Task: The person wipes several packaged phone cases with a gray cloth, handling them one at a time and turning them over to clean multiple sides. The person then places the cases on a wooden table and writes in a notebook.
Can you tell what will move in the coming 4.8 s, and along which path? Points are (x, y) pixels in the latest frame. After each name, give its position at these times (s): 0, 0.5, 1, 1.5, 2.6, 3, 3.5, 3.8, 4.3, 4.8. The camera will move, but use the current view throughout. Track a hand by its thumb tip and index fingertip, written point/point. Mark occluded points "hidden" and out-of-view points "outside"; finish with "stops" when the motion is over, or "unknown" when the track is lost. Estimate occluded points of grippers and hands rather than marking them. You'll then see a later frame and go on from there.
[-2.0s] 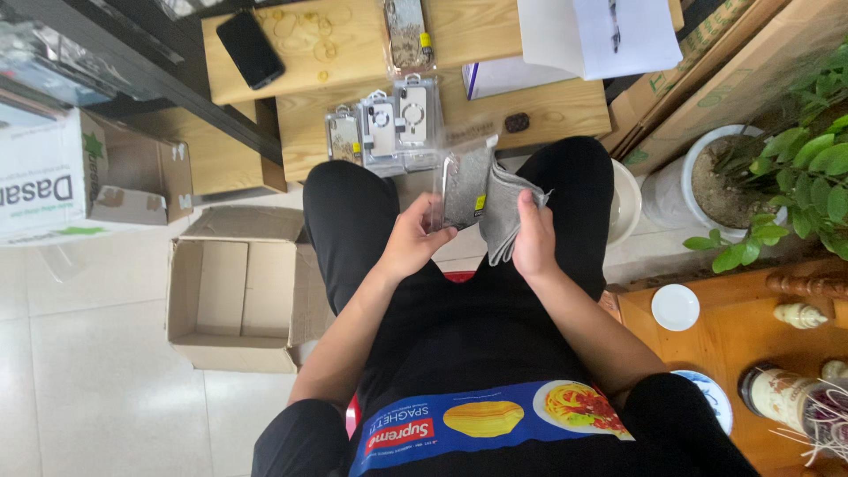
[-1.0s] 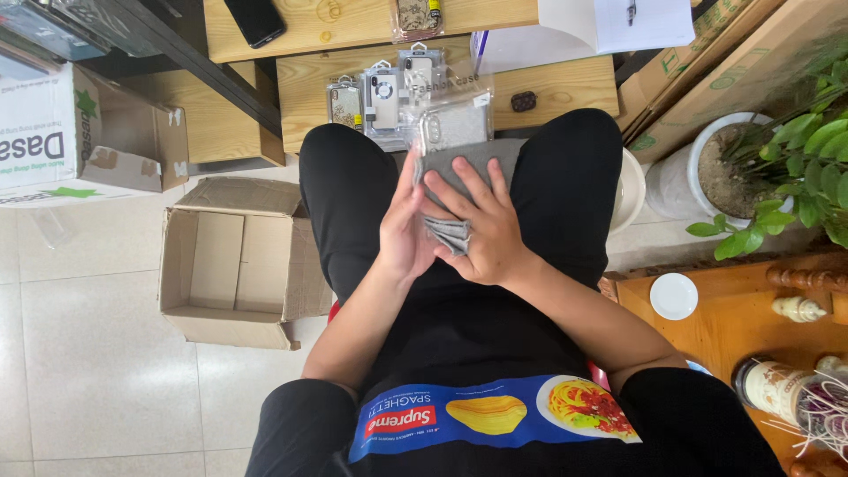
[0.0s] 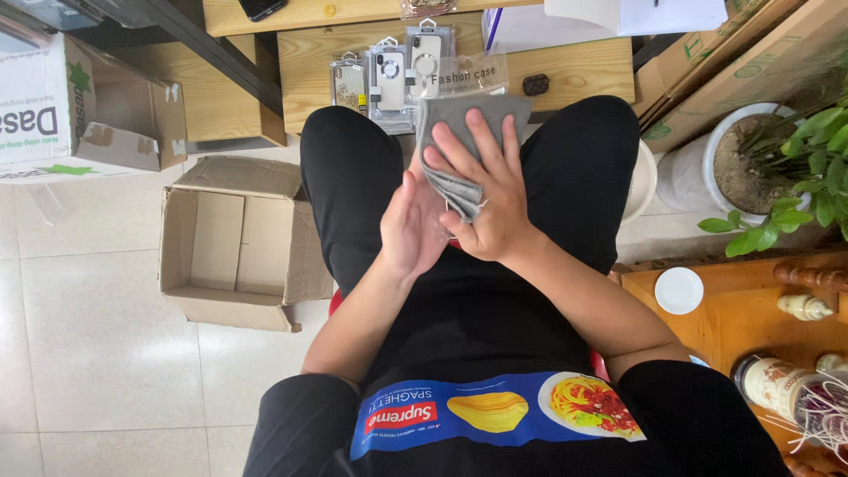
floral phone case in clear plastic bag: (460, 138) (436, 121) (418, 145) (425, 154) (423, 134) (401, 118) (401, 142) (394, 149) (353, 123) (415, 172)
gray cloth: (468, 146) (455, 198) (517, 168) (484, 173) (449, 191) (487, 202) (492, 193) (495, 184) (467, 210) (513, 159)
left hand: (412, 180)/(436, 133) (418, 161)/(391, 98) (432, 169)/(408, 119) (424, 171)/(411, 128) (393, 142)/(401, 99) (361, 135)/(340, 88) (437, 179)/(431, 160) (441, 171)/(438, 163) (395, 150)/(385, 133) (460, 198)/(448, 177)
right hand: (438, 226)/(427, 155) (443, 270)/(415, 218) (563, 178)/(524, 153) (485, 186)/(467, 156) (425, 255)/(408, 207) (530, 174)/(491, 164) (509, 189)/(488, 159) (494, 193)/(479, 158) (504, 209)/(492, 193) (520, 190)/(512, 133)

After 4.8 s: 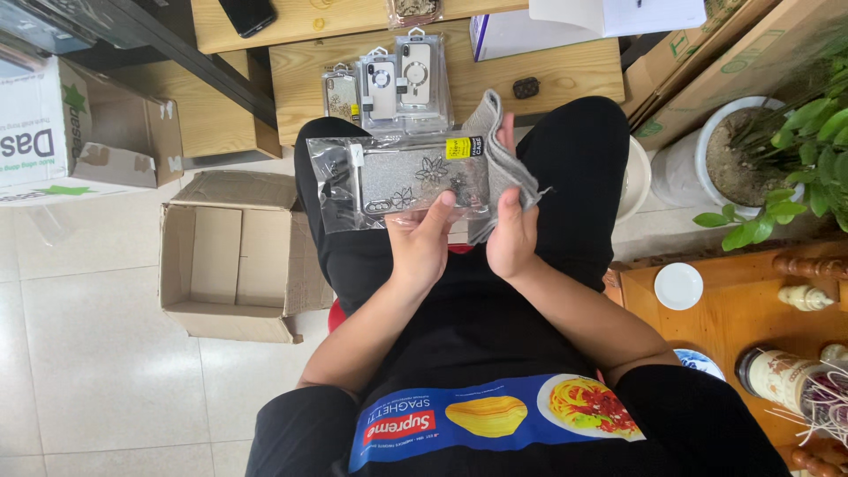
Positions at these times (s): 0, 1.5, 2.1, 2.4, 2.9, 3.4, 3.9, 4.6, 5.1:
floral phone case in clear plastic bag: (408, 179) (393, 160) (430, 164) (412, 156) (395, 165) (438, 219) (437, 232) (446, 251) (444, 257)
gray cloth: (502, 163) (493, 189) (449, 182) (452, 208) (507, 198) (455, 212) (483, 204) (458, 192) (455, 195)
left hand: (454, 202)/(441, 183) (415, 188)/(392, 147) (406, 207)/(435, 162) (391, 167)/(411, 133) (383, 172)/(367, 120) (443, 227)/(454, 204) (444, 226)/(453, 192) (449, 247)/(453, 190) (449, 247)/(457, 210)
right hand: (511, 194)/(501, 137) (511, 170)/(493, 178) (420, 251)/(400, 209) (434, 269)/(413, 233) (539, 208)/(516, 196) (457, 280)/(427, 219) (491, 234)/(461, 196) (467, 254)/(434, 211) (452, 266)/(422, 221)

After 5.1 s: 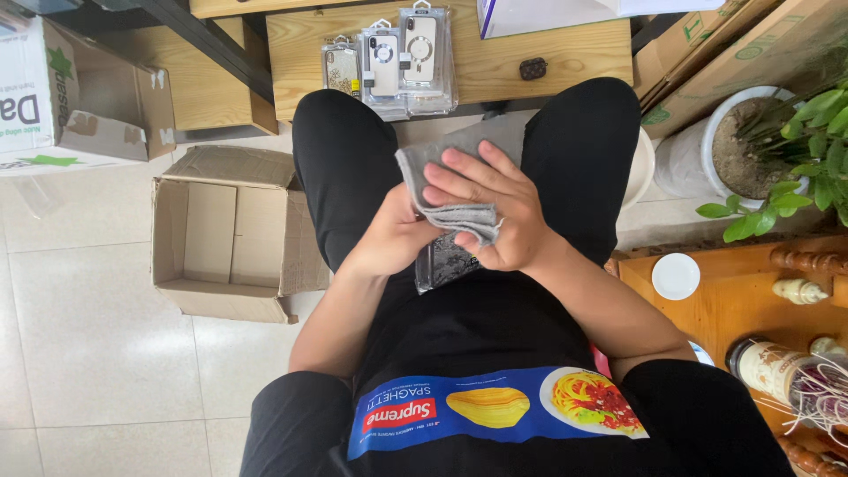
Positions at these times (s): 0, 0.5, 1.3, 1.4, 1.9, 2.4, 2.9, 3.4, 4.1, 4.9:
floral phone case in clear plastic bag: (445, 238) (437, 218) (443, 241) (446, 235) (446, 228) (444, 217) (440, 231) (432, 230) (445, 231) (432, 207)
gray cloth: (461, 172) (525, 156) (458, 176) (465, 171) (535, 151) (528, 142) (462, 178) (467, 182) (457, 176) (498, 159)
left hand: (450, 228)/(460, 191) (447, 207)/(442, 140) (454, 226)/(468, 195) (455, 233)/(466, 193) (456, 226)/(452, 149) (453, 210)/(449, 137) (452, 222)/(459, 167) (443, 219)/(438, 144) (452, 218)/(455, 170) (429, 200)/(417, 131)
right hand: (455, 246)/(425, 199) (513, 210)/(475, 153) (451, 257)/(419, 203) (466, 236)/(440, 184) (581, 135)/(538, 122) (506, 176)/(515, 145) (456, 222)/(439, 183) (471, 220)/(449, 185) (444, 221)/(436, 171) (496, 180)/(483, 153)

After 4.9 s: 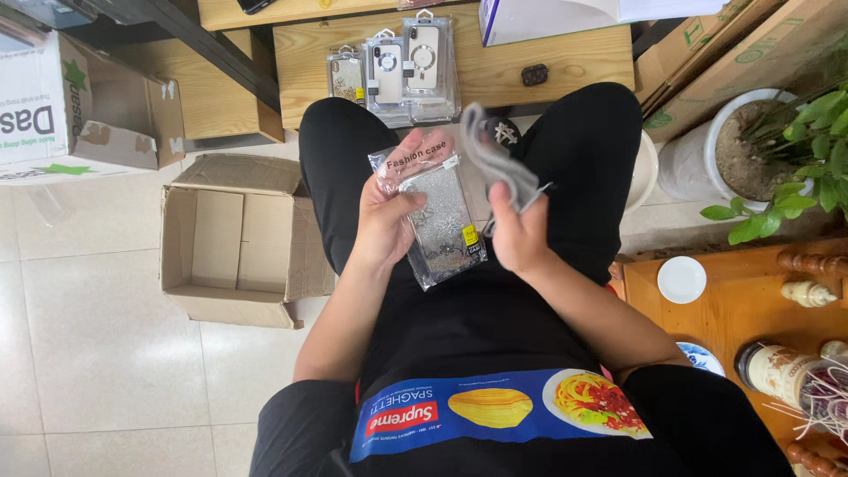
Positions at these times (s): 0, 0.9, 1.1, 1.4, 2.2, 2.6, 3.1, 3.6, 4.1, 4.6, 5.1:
floral phone case in clear plastic bag: (435, 212) (403, 170) (418, 179) (444, 196) (384, 153) (394, 129) (392, 140) (375, 135) (426, 154) (397, 153) (432, 176)
gray cloth: (500, 164) (467, 215) (472, 198) (499, 170) (475, 205) (497, 184) (485, 195) (467, 201) (490, 148) (484, 169) (454, 148)
left hand: (432, 204)/(420, 137) (380, 141)/(383, 120) (399, 154)/(403, 132) (425, 171)/(427, 149) (346, 128)/(345, 105) (389, 149)/(380, 130) (431, 176)/(425, 163) (420, 160)/(414, 155) (451, 193)/(445, 174) (424, 180)/(415, 160) (448, 207)/(456, 167)
right hand: (498, 185)/(485, 159) (457, 235)/(447, 204) (467, 219)/(458, 182) (489, 186)/(472, 186) (473, 215)/(456, 197) (524, 167)/(498, 166) (483, 190)/(474, 167) (466, 204)/(456, 183) (491, 179)/(469, 132) (480, 179)/(471, 145) (425, 213)/(414, 147)

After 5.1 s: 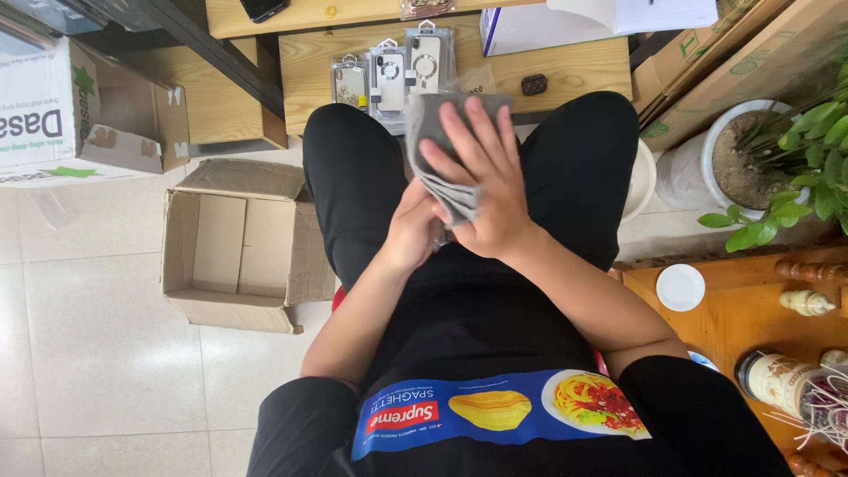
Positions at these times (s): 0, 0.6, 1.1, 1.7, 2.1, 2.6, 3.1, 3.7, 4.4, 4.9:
floral phone case in clear plastic bag: (435, 179) (420, 122) (434, 156) (443, 192) (440, 196) (445, 209) (451, 233) (433, 217) (452, 241) (436, 235)
gray cloth: (457, 148) (449, 201) (525, 151) (461, 155) (464, 160) (476, 166) (466, 195) (523, 148) (455, 176) (483, 187)
left hand: (450, 209)/(458, 170) (398, 155)/(407, 114) (412, 167)/(399, 118) (445, 176)/(445, 143) (443, 183)/(450, 158) (447, 189)/(452, 153) (455, 201)/(448, 142) (437, 203)/(430, 144) (454, 225)/(458, 195) (436, 229)/(435, 154)
right hand: (428, 211)/(418, 148) (430, 256)/(414, 213) (528, 183)/(511, 128) (455, 198)/(444, 152) (457, 205)/(442, 164) (477, 226)/(448, 174) (457, 228)/(439, 193) (531, 160)/(512, 148) (440, 240)/(417, 199) (494, 216)/(464, 185)

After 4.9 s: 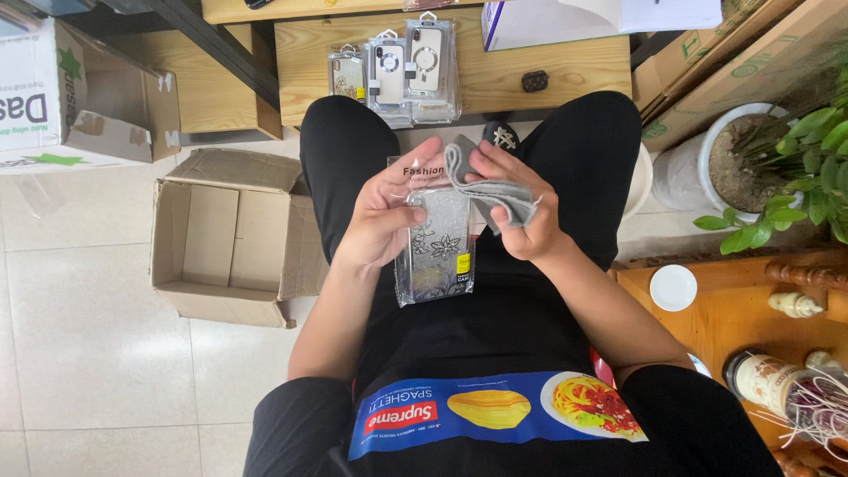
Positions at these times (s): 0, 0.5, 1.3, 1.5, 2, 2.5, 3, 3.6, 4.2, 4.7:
floral phone case in clear plastic bag: (436, 233) (449, 238) (429, 185) (397, 160) (437, 180) (415, 167) (400, 123) (419, 147) (372, 114) (407, 99)
gray cloth: (485, 186) (454, 186) (505, 162) (471, 208) (490, 189) (478, 201) (505, 182) (525, 158) (462, 205) (452, 198)
left hand: (436, 227)/(437, 151) (460, 206)/(465, 181) (403, 154)/(409, 134) (361, 132)/(374, 116) (409, 154)/(420, 136) (385, 137)/(392, 121) (384, 148)/(378, 129) (434, 181)/(430, 168) (386, 144)/(383, 134) (379, 142)/(434, 114)
right hand: (495, 215)/(466, 183) (455, 250)/(424, 190) (529, 177)/(513, 172) (465, 236)/(455, 198) (490, 201)/(475, 162) (470, 215)/(455, 184) (531, 174)/(513, 162) (533, 164)/(516, 139) (487, 200)/(473, 208) (429, 259)/(414, 207)

